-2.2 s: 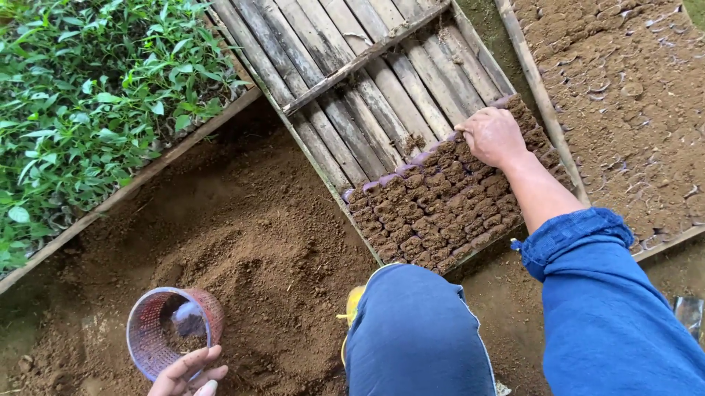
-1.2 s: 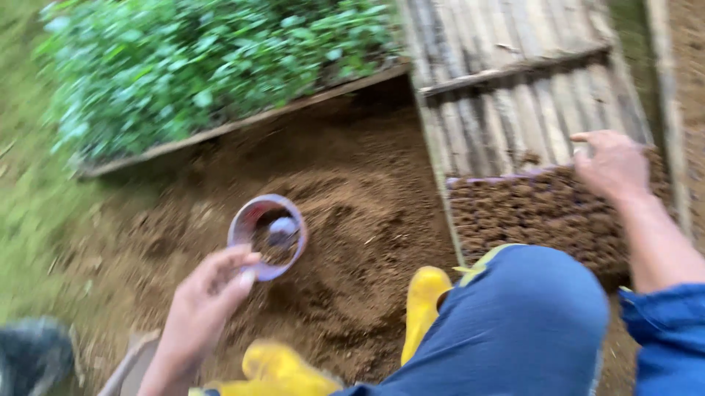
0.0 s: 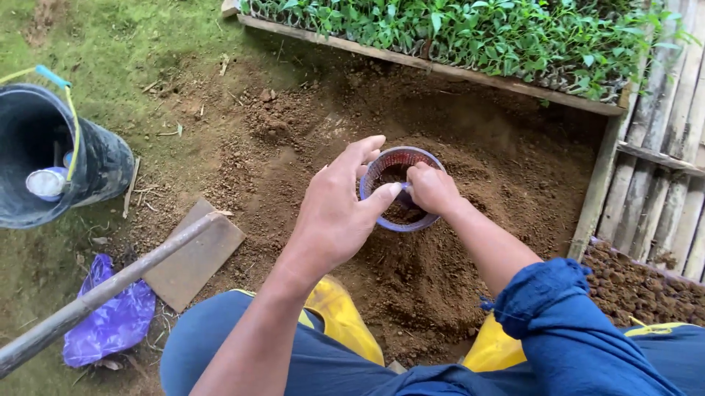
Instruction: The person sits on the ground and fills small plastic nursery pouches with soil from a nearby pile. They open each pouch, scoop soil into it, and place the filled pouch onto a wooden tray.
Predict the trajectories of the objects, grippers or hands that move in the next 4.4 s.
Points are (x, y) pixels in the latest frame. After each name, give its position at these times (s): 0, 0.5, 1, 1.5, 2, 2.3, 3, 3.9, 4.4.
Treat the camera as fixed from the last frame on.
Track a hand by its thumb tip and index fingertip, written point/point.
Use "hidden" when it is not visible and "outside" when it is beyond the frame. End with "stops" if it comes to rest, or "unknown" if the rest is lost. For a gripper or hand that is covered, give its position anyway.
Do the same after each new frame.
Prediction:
small translucent purple plastic pouch: hidden (411, 184) (415, 188) (449, 204) (508, 244) (507, 236) (510, 216) stops
left hand: (395, 187)/(384, 139) (402, 189)/(391, 152) (410, 188)/(399, 164) (445, 193)/(450, 194) (504, 221)/(490, 250) (516, 228)/(510, 238) (477, 191)/(501, 220) (496, 220)/(492, 220) (508, 224)/(503, 224)
right hand: (406, 190)/(412, 183) (422, 183)/(417, 181) (420, 181)/(410, 183) (447, 181)/(447, 188) (523, 233)/(515, 255) (513, 229)/(499, 250) (526, 222)/(506, 230) (525, 218)/(507, 215) (511, 224)/(501, 224)

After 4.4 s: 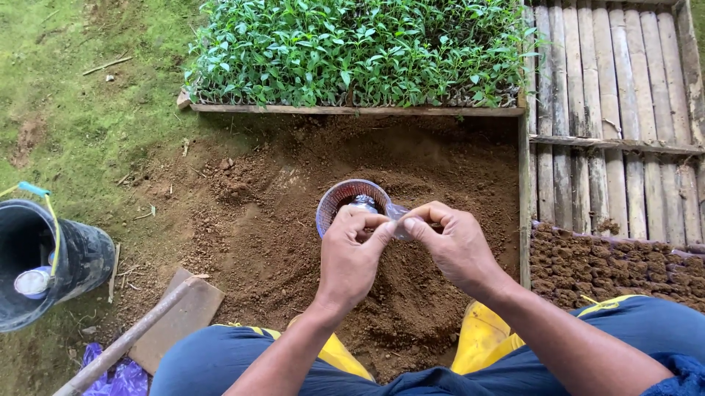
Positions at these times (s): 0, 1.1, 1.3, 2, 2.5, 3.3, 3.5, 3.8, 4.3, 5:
small translucent purple plastic pouch: (398, 219) (399, 219) (397, 221) (363, 206) (370, 203) (395, 244) (400, 246) (406, 255) (411, 255) (398, 253)
left hand: (394, 222)/(394, 223) (385, 227)/(389, 207) (386, 234)/(390, 213) (364, 236)/(359, 206) (372, 237)/(365, 204) (394, 272)/(396, 251) (398, 278)/(400, 255) (399, 283)/(406, 263) (401, 290)/(410, 265) (396, 272)/(405, 252)
right hand: (401, 221)/(397, 224) (408, 219)/(403, 224) (407, 222)/(402, 223) (382, 306)/(381, 272) (416, 321)/(415, 311) (429, 175)/(421, 208) (419, 181)/(414, 215) (411, 194)/(411, 231) (416, 201)/(413, 242) (427, 245)/(401, 211)

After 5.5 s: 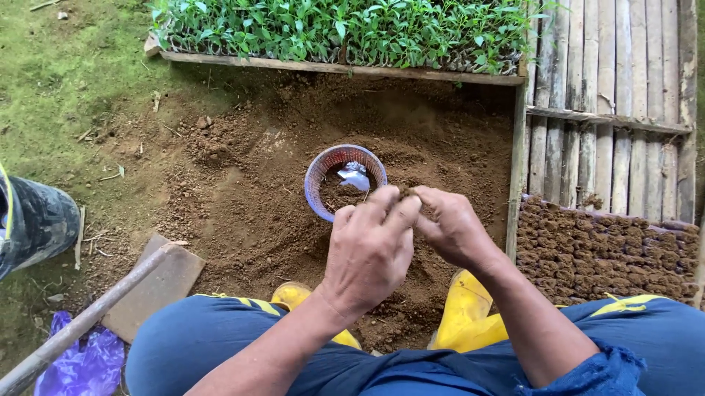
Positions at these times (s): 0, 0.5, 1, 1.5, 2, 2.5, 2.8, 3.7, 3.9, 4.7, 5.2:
small translucent purple plastic pouch: (409, 199) (405, 203) (409, 205) (401, 202) (399, 204) (383, 184) (370, 186) (394, 198) (415, 214) (426, 231) (413, 208)
left hand: (404, 229)/(418, 201) (409, 223)/(399, 179) (412, 214)/(407, 173) (416, 207)/(410, 182) (422, 211)/(418, 195) (399, 204)/(396, 169) (387, 205)/(383, 171) (405, 211)/(407, 179) (425, 231)/(430, 199) (437, 248)/(441, 224) (425, 229)/(426, 192)
right hand: (408, 213)/(401, 203) (400, 210)/(400, 196) (418, 214)/(400, 191) (417, 207)/(402, 203) (412, 211)/(403, 211) (397, 214)/(391, 204) (371, 296)/(361, 268) (430, 190)/(439, 229) (480, 150)/(476, 201) (468, 152)/(458, 207) (451, 204)/(417, 197)

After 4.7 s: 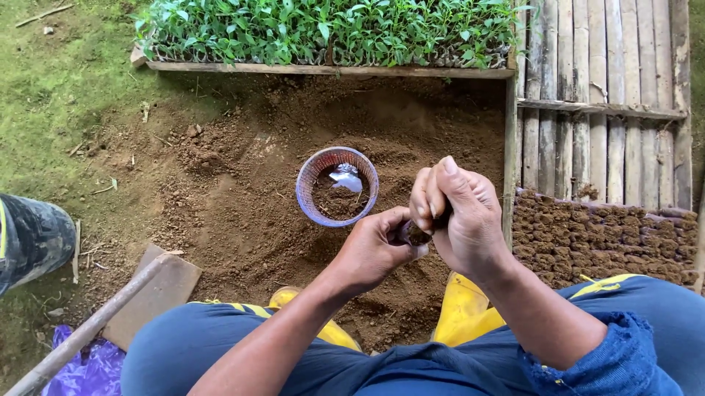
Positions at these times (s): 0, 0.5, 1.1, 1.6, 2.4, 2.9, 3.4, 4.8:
small translucent purple plastic pouch: (413, 234) (397, 213) (394, 209) (394, 212) (393, 215) (389, 218) hidden (643, 209)
left hand: (424, 252)/(427, 227) (410, 234)/(410, 196) (410, 225)/(408, 194) (407, 223)/(409, 192) (406, 232)/(412, 206) (402, 234)/(401, 180) (387, 248)/(393, 184) unknown
right hand: (445, 156)/(437, 213) (432, 209)/(398, 204) (433, 213)/(405, 220) (432, 220)/(401, 231) (449, 223)/(390, 195) (419, 232)/(399, 187) (404, 234)/(397, 224) (649, 210)/(649, 205)

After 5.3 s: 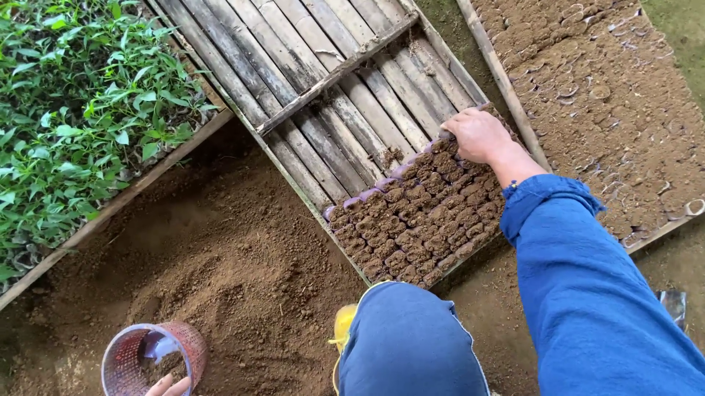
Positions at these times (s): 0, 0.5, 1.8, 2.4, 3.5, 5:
small translucent purple plastic pouch: hidden hidden hidden (155, 355) outside (127, 386)
right hand: (465, 139)/(447, 130) (463, 139)/(440, 121) outside (156, 359)/(158, 339) outside (134, 388)/outside

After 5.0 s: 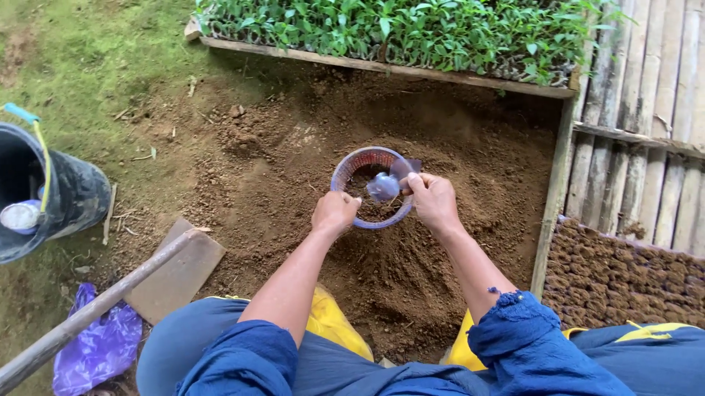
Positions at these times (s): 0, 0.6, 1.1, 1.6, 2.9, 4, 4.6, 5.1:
small translucent purple plastic pouch: (405, 173) (396, 189) (392, 202) (393, 203) (386, 192) (392, 187) stops
left hand: (357, 205)/(359, 213) (405, 176)/(400, 172) (399, 193)/(402, 206) (395, 191)/(398, 197) (397, 181)/(393, 180) (390, 178)/(387, 179) (388, 187)/(386, 188) (389, 196)/(389, 197)
right hand: (409, 178)/(399, 186) (407, 190)/(401, 196) (401, 193)/(399, 204) (396, 184)/(394, 202) (388, 191)/(388, 190) (394, 186)/(395, 188) stops

